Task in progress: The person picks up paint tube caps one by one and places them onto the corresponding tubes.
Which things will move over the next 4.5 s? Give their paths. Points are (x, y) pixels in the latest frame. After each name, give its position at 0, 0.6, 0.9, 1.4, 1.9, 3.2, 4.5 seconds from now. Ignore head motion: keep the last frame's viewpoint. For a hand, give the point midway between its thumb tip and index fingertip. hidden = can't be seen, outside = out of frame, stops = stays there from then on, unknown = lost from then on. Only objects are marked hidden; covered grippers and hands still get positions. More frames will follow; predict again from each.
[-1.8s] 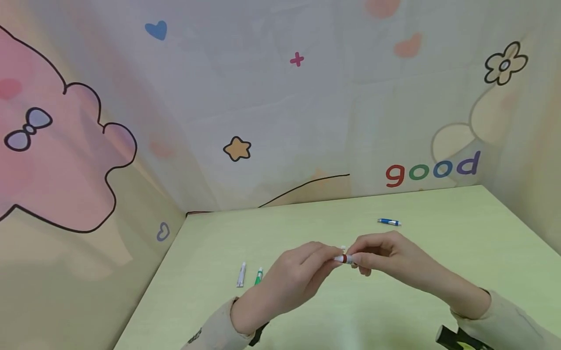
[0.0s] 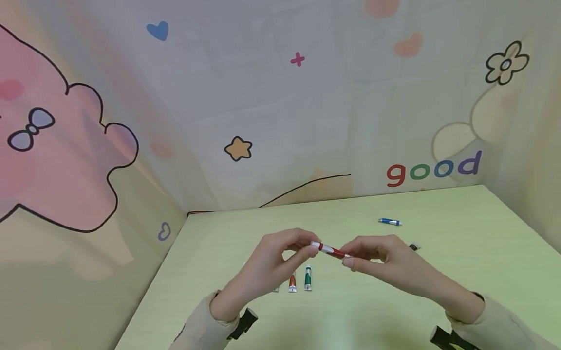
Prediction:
red paint tube: (332, 251) (334, 243) (338, 247) (337, 252) (325, 233) (316, 242) (326, 241)
left hand: (320, 244) (321, 235) (323, 240) (326, 245) (310, 225) (302, 231) (313, 233)
right hand: (341, 254) (339, 244) (340, 247) (338, 251) (333, 234) (322, 240) (331, 236)

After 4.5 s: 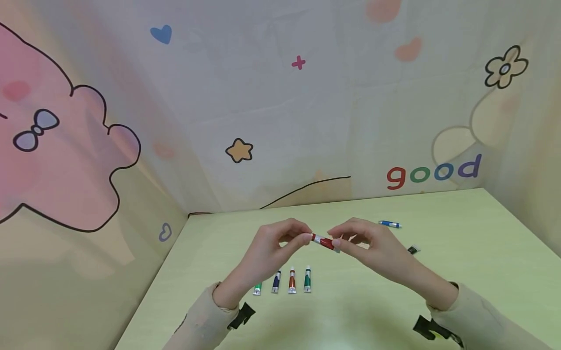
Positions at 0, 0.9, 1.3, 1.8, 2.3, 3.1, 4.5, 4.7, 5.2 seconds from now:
red paint tube: (325, 242) (327, 253) (327, 260) (327, 272) (328, 276) (326, 280) stops
left hand: (313, 234) (326, 232) (328, 239) (327, 250) (329, 255) (328, 259) (331, 223) (338, 224) (346, 236)
right hand: (330, 237) (330, 248) (328, 254) (328, 266) (329, 270) (329, 270) (387, 236) (407, 232) (408, 240)

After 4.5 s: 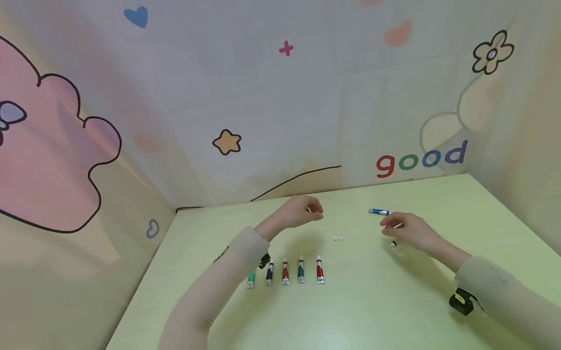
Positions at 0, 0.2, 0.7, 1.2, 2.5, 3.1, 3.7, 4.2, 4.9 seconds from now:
black paint tube: (394, 243) (394, 243) (394, 243) (399, 239) (404, 204) (411, 170) (384, 169) (358, 180) (348, 187)
small white cap: (335, 237) (335, 237) (335, 237) (336, 238) hidden hidden (310, 160) (319, 166) (329, 175)
left hand: (323, 215) (329, 215) (338, 227) (336, 235) (322, 200) (306, 168) (309, 160) (317, 167) (327, 176)
right hand: (377, 225) (397, 221) (398, 229) (392, 235) (398, 205) (404, 175) (380, 175) (354, 185) (345, 190)

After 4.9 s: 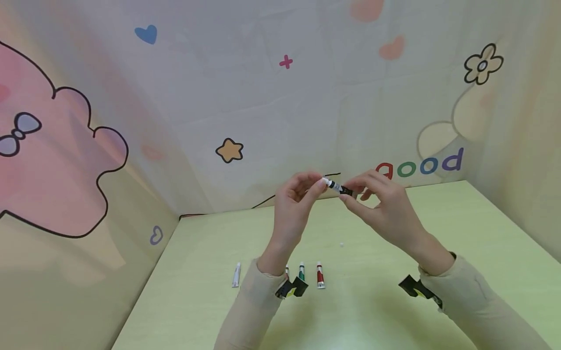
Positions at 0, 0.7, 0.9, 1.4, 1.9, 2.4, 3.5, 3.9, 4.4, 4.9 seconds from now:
black paint tube: (340, 189) (333, 199) (334, 212) (340, 218) (337, 214) (337, 222) (341, 230) (340, 234) (340, 244) (338, 234)
small white cap: (325, 180) (323, 191) (326, 199) (326, 201) (323, 208) (324, 218) (328, 228) (328, 231) (328, 240) (323, 230)
left hand: (324, 181) (323, 192) (323, 198) (325, 199) (317, 204) (324, 221) (328, 230) (329, 234) (330, 242) (325, 234)
right hand: (342, 194) (336, 205) (333, 213) (336, 216) (338, 217) (338, 224) (343, 232) stops

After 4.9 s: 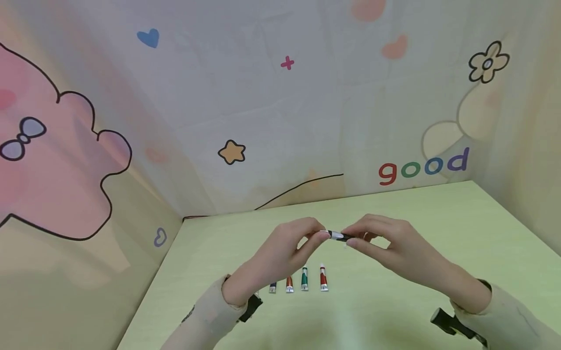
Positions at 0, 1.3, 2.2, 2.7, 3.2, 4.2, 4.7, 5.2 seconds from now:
black paint tube: (340, 236) (348, 233) (350, 254) (350, 268) (348, 276) stops
small white cap: (325, 232) (339, 216) (346, 239) (346, 252) (344, 261) stops
left hand: (327, 236) (339, 217) (346, 233) (346, 246) (344, 254) stops
right hand: (346, 239) (349, 232) (349, 249) (349, 262) (346, 271) (345, 271) (346, 271) (358, 265)

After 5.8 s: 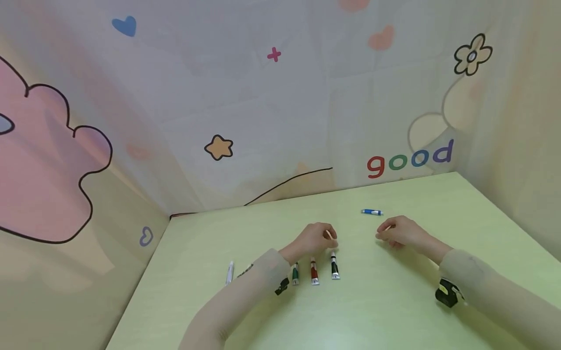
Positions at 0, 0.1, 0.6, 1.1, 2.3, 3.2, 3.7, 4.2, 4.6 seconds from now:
light blue paint tube: (372, 212) (372, 212) (372, 212) (368, 211) (366, 204) (371, 157) (365, 169) (349, 187) (343, 191)
small white cap: (335, 240) (335, 240) (335, 240) (336, 240) (336, 234) (313, 177) (316, 186) (324, 196) (323, 198)
left hand: (336, 238) (336, 237) (337, 237) (337, 238) (335, 232) (316, 178) (317, 185) (326, 195) (324, 199)
right hand: (373, 231) (375, 224) (375, 208) (368, 209) (363, 204) (364, 160) (359, 170) (344, 185) (337, 191)

